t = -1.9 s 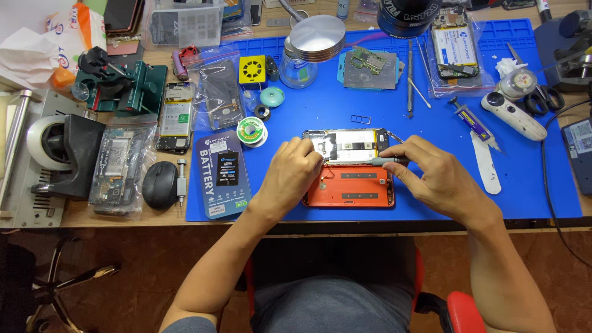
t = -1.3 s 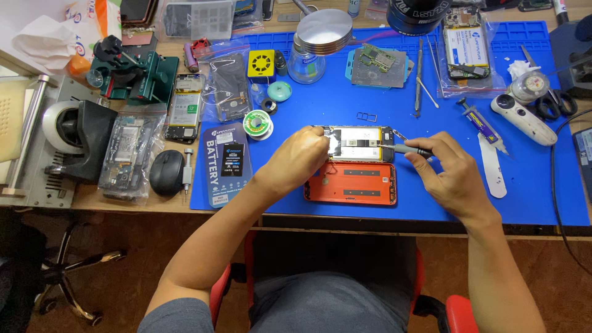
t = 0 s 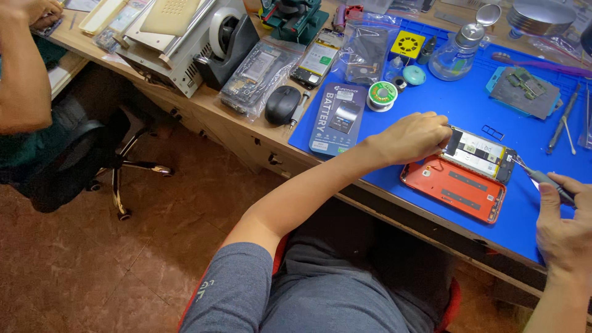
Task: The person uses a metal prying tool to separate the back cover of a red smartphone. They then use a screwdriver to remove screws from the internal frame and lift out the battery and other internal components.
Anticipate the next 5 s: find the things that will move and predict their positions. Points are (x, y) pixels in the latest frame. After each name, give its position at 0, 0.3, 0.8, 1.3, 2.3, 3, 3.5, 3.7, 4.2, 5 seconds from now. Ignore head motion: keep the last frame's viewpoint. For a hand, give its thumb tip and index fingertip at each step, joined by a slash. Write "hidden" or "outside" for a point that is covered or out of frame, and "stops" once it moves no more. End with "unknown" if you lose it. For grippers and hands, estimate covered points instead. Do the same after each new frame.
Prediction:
gray precision screwdriver: (544, 180) (547, 183) (544, 180) (566, 145) (582, 153) (582, 153) (582, 153) (582, 153) (591, 144) (450, 126)
thin metal prying tool: (525, 169) (525, 169) (525, 169) (525, 169) (461, 155) (446, 150) (483, 159) (500, 167) (541, 184) hidden
left hand: (439, 151)/(437, 148) (461, 128)/(478, 109) (436, 146)/(439, 148) (426, 139)/(444, 124) (417, 141)/(438, 133) (416, 141)/(438, 132) (415, 143)/(436, 136) (415, 140)/(435, 131) (409, 134)/(424, 119) (403, 145)/(422, 125)
right hand: (547, 182)/(553, 176) (548, 188)/(555, 180) (543, 187)/(549, 178) (562, 161)/(565, 143) (474, 160)/(479, 152) (455, 160)/(453, 155) (503, 167)/(509, 156) (556, 171)/(551, 155) (579, 153)/(589, 142) (436, 135)/(446, 130)

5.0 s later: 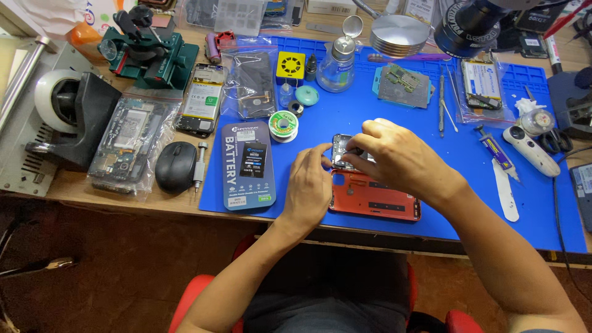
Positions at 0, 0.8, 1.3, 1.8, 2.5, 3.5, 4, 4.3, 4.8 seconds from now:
gray precision screwdriver: (356, 151) hidden hidden hidden (409, 164) (369, 145) (348, 147) (357, 148) (375, 151)
left hand: (320, 170)/(331, 146) (323, 169)/(331, 147) (333, 168)/(334, 162) (333, 168)/(334, 161) (384, 212)/(368, 198) (321, 169)/(334, 145) stops
right hand: (347, 157)/(354, 149) (332, 159)/(352, 149) (347, 151)/(353, 144) (346, 171)/(342, 151) (412, 168)/(412, 157) (363, 148)/(370, 141) (344, 152)/(352, 131) (356, 139)/(352, 133) (351, 148)/(337, 127)

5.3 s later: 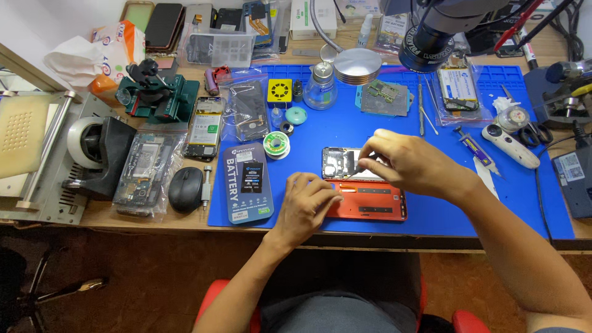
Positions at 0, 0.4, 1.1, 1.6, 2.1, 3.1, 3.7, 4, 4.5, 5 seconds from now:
gray precision screwdriver: (364, 165) (348, 151) (347, 151) (345, 151) (366, 156) hidden (365, 168) (370, 164) (355, 142) (351, 137)
left hand: (341, 198)/(339, 197) (326, 184)/(326, 170) (319, 181)/(319, 164) (326, 183)/(322, 166) (348, 204)/(341, 203) (331, 186)/(329, 171) (349, 183)/(345, 179) (358, 201)/(353, 193) (328, 176)/(324, 157) (326, 176)/(323, 157)
right hand: (361, 162)/(366, 160) (345, 151)/(350, 147) (336, 152)/(336, 141) (345, 155)/(350, 149) (361, 158)/(365, 155) (349, 163)/(343, 151) (364, 167)/(370, 165) (364, 162)/(368, 162) (353, 137)/(359, 137) (351, 134)/(355, 133)

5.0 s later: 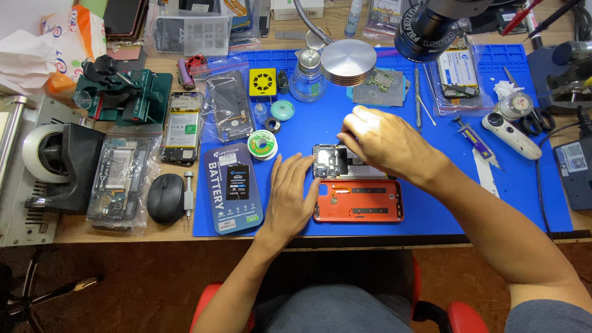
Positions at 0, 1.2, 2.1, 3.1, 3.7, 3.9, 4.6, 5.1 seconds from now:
gray precision screwdriver: (344, 137) (346, 138) (341, 136) hidden (376, 181) (381, 161) (334, 144) (332, 144)
left hand: (319, 179)/(314, 159) (319, 179)/(314, 159) (315, 178)/(312, 154) (316, 179)/(311, 153) (344, 204)/(343, 201) (355, 220)/(352, 208) (305, 179)/(303, 153) (306, 179)/(302, 152)
right hand: (344, 134)/(349, 132) (353, 143)/(357, 131) (338, 136)/(341, 132) (330, 136)/(326, 123) (371, 183)/(371, 179) (376, 164)/(378, 158) (329, 147)/(333, 140) (325, 141)/(323, 135)

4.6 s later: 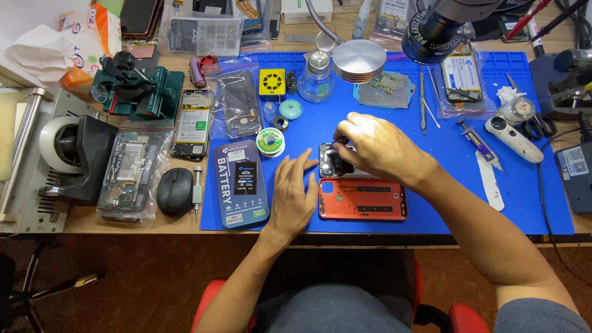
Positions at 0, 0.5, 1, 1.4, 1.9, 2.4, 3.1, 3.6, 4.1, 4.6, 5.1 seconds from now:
gray precision screwdriver: (341, 142) (339, 142) (337, 141) (395, 170) (363, 148) (362, 143) (342, 149) (342, 152) (348, 150) (377, 174) (360, 142)
left hand: (312, 176)/(311, 150) (313, 175)/(310, 149) (319, 176)/(314, 153) (354, 208)/(352, 205) (333, 184)/(331, 162) (333, 183)/(330, 160) (332, 184)/(329, 160) (332, 185)/(329, 160) (332, 175)/(329, 154) (353, 185)/(351, 182) (329, 174)/(326, 160)
right hand: (336, 145)/(340, 138) (333, 139)/(330, 133) (338, 144)/(341, 135) (390, 170)/(389, 170) (356, 147)/(361, 145) (357, 140)/(363, 140) (345, 146)/(354, 143) (352, 149)/(354, 141) (354, 152)/(352, 142) (379, 173)/(380, 170) (357, 141)/(356, 137)

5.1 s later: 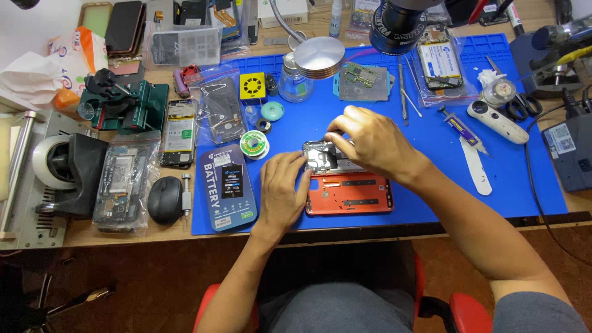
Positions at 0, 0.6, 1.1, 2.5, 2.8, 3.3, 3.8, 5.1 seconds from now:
gray precision screwdriver: (333, 137) (314, 134) hidden (337, 147) (387, 165) (423, 151) (424, 140) (424, 140)
black internal frame cover: (320, 156) (320, 156) (320, 156) (320, 156) (320, 156) (320, 156) (320, 156) (319, 143)
left hand: (309, 171)/(305, 157) (307, 170)/(305, 161) (308, 170)/(305, 161) (314, 170)/(306, 155) (338, 192)/(337, 190) (319, 173)/(322, 142) (316, 169)/(318, 153) (302, 154)/(306, 134)
right hand: (332, 136)/(332, 132) (314, 131)/(319, 128) (294, 138)/(301, 130) (336, 156)/(332, 146) (391, 169)/(385, 161) (430, 156)/(428, 146) (355, 168)/(352, 159) (333, 139)/(329, 136)

